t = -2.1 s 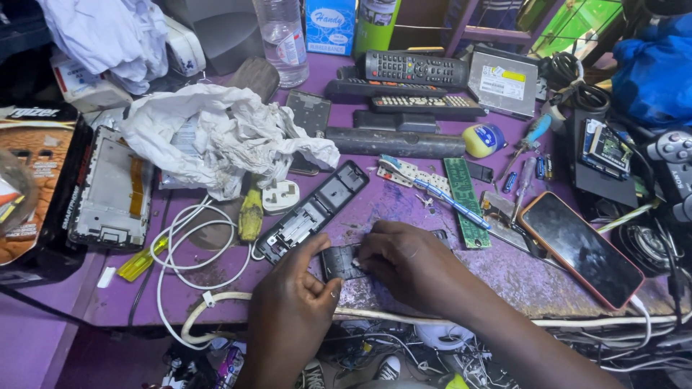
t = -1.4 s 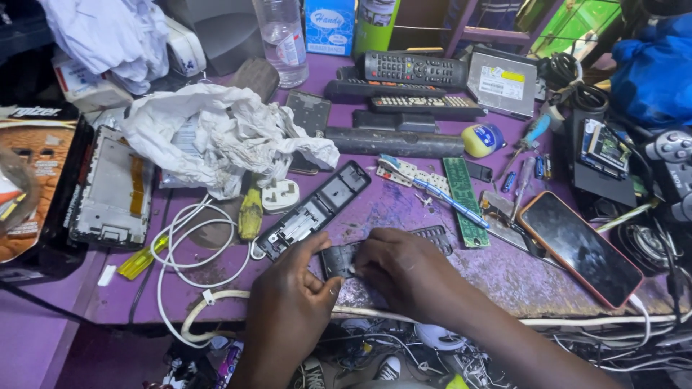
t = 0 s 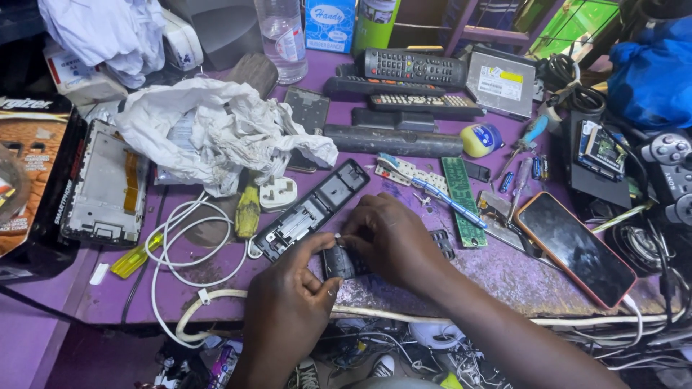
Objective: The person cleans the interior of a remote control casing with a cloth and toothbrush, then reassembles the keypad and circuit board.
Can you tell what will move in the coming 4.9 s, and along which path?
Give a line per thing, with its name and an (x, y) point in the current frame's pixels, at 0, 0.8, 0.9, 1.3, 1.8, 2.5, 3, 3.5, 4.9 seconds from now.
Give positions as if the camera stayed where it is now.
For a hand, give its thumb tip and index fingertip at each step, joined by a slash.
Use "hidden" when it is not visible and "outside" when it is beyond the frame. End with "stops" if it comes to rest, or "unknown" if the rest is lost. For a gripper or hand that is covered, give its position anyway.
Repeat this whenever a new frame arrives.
black remote front casing with button holes: (362, 261) (388, 270) (387, 271) (381, 274) (382, 270) (378, 266) (370, 265) (368, 265) (401, 259)
small wad of white cloth: (338, 238) (343, 226) (341, 229) (341, 227) (375, 265) (377, 261) (366, 259) (366, 265) (344, 273)
left hand: (338, 287)/(332, 235) (344, 295)/(336, 237) (344, 297)/(334, 235) (346, 296)/(335, 234) (344, 294)/(332, 234) (345, 291)/(333, 233) (345, 292)/(334, 235) (345, 291)/(334, 232) (349, 293)/(327, 215)
right hand: (345, 242)/(346, 240) (350, 228)/(349, 228) (350, 230)/(342, 229) (343, 235)/(342, 238) (376, 267)/(376, 270) (384, 270)/(386, 271) (368, 263)/(372, 270) (370, 270)/(363, 269) (352, 272)/(347, 272)

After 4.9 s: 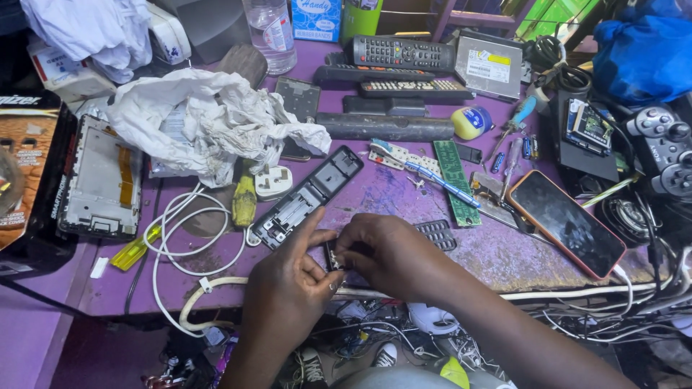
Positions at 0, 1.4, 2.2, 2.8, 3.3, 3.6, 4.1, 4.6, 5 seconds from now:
black remote front casing with button holes: (391, 244) (351, 247) (357, 251) (382, 263) (374, 291) (372, 296) (358, 284) (360, 233) (358, 229)
clear-handled tester screwdriver: (511, 164) (511, 164) (511, 164) (511, 164) (511, 164) (511, 164) (511, 164) (519, 161) (528, 158)
left hand: (342, 279)/(317, 204) (292, 285)/(269, 221) (284, 282)/(266, 234) (303, 326)/(296, 249) (336, 307)/(342, 287) (343, 341)/(352, 278) (364, 333)/(372, 284) (369, 273)/(374, 232) (365, 258)/(374, 222)
right hand: (344, 259)/(339, 259) (278, 385)/(281, 384) (302, 383)/(297, 379) (393, 280)/(370, 308) (375, 297)/(370, 326) (381, 298)/(366, 315) (470, 221)/(454, 199) (504, 170)/(524, 132) (527, 157)/(522, 140)

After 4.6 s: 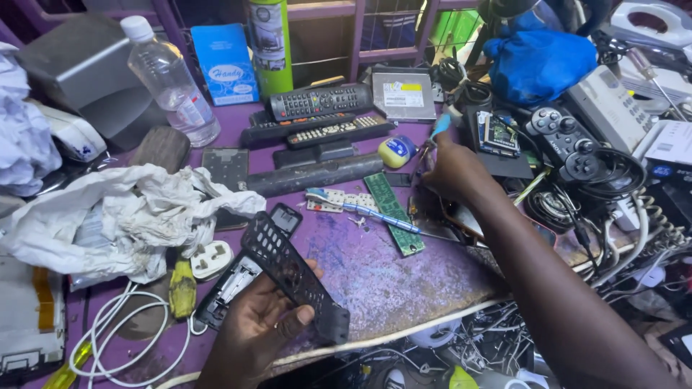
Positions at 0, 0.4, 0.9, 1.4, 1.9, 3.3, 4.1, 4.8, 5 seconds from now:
black remote front casing with button holes: (295, 276) (291, 272) (293, 268) (294, 268) (291, 267) (296, 271) (314, 280) (286, 318) (273, 344)
clear-handled tester screwdriver: (437, 169) (436, 167) (359, 266) (351, 270) (317, 273) (540, 371) (466, 327) (363, 358) (346, 376)
left hand: (308, 314)/(312, 269) (300, 300)/(308, 261) (307, 304)/(306, 266) (309, 304)/(308, 270) (306, 305)/(307, 265) (305, 300)/(314, 262) (289, 289)/(321, 271) (263, 338)/(287, 293) (249, 375)/(261, 310)
right hand: (427, 179)/(437, 142) (429, 170)/(422, 155) (345, 286)/(348, 275) (333, 291)/(340, 284) (308, 298)/(323, 287) (533, 382)/(532, 384) (479, 344)/(466, 331) (366, 371)/(358, 354) outside/(334, 374)

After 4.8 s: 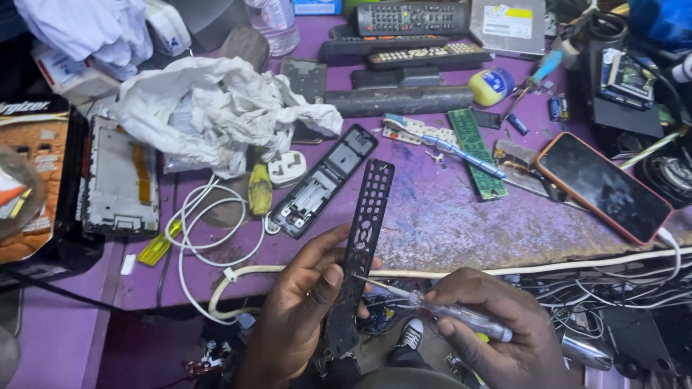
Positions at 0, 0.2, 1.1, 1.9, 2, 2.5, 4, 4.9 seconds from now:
black remote front casing with button holes: (360, 254) (344, 276) (309, 381) outside outside outside outside outside
clear-handled tester screwdriver: (435, 309) (412, 325) outside outside outside (351, 358) outside outside
left hand: (340, 268)/(358, 229) (324, 302)/(329, 241) outside/(285, 359) outside/(275, 378) outside/(273, 379) outside outside outside/(265, 388)
right hand: (444, 323)/(433, 304) (414, 341)/(405, 319) outside outside outside (365, 369)/(350, 351) outside outside

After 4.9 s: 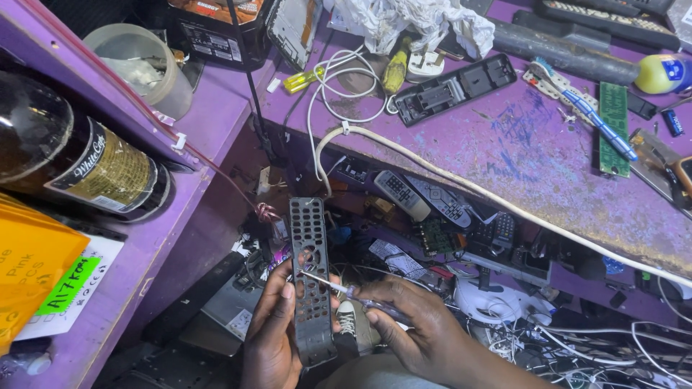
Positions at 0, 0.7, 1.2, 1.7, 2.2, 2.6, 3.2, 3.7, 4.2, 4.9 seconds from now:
black remote front casing with button holes: (311, 280) (300, 283) (336, 189) (326, 183) (349, 229) (360, 233) (401, 250) (415, 286) (403, 288) (393, 286)
clear-handled tester screwdriver: (360, 299) (438, 273) (417, 295) (444, 297) (479, 283) (545, 259) (520, 297) (496, 277) (476, 274) (490, 270)
left hand: (290, 285)/(307, 255) (276, 290)/(294, 260) (346, 211)/(319, 164) (342, 225)/(300, 171) (351, 260)/(372, 210) (363, 262)/(381, 214) (381, 252)/(415, 239) (396, 292)/(428, 290) (388, 292)/(418, 293) (375, 287)/(406, 293)
right hand: (371, 317)/(356, 293) (430, 282)/(418, 270) (428, 306)/(417, 294) (441, 311)/(431, 299) (493, 303)/(478, 283) (566, 284)/(548, 278) (534, 319)/(509, 305) (516, 294)/(488, 279) (497, 290)/(471, 276) (512, 293)/(485, 278)

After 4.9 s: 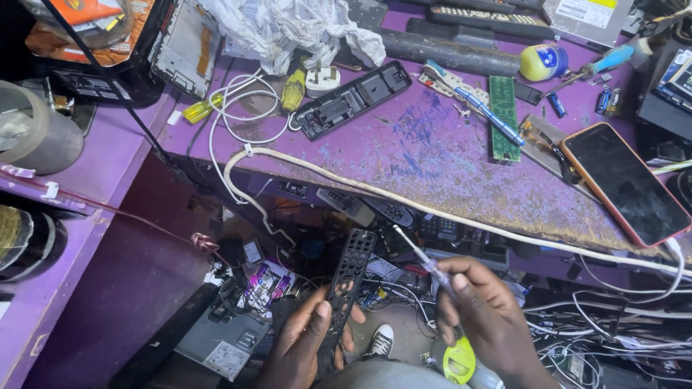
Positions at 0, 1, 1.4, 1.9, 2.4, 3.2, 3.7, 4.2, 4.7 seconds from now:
black remote front casing with button holes: (345, 296) (345, 297) (362, 288) (421, 197) (444, 122) (447, 124) (451, 121) (455, 111) (513, 43)
clear-handled tester screwdriver: (431, 267) (426, 264) (465, 314) (528, 274) (654, 197) (639, 55) stops
left hand: (325, 300)/(361, 301) (329, 304)/(361, 291) (340, 291)/(365, 280) (421, 197)/(407, 172) (442, 170)/(433, 106) (413, 163)/(443, 122) (426, 159)/(452, 125) (431, 152)/(444, 106) (471, 97)/(487, 20)
right hand: (456, 285)/(432, 275) (448, 277)/(426, 271) (464, 316)/(458, 316) (543, 293)/(525, 290) (667, 240)/(632, 223) outside outside unknown

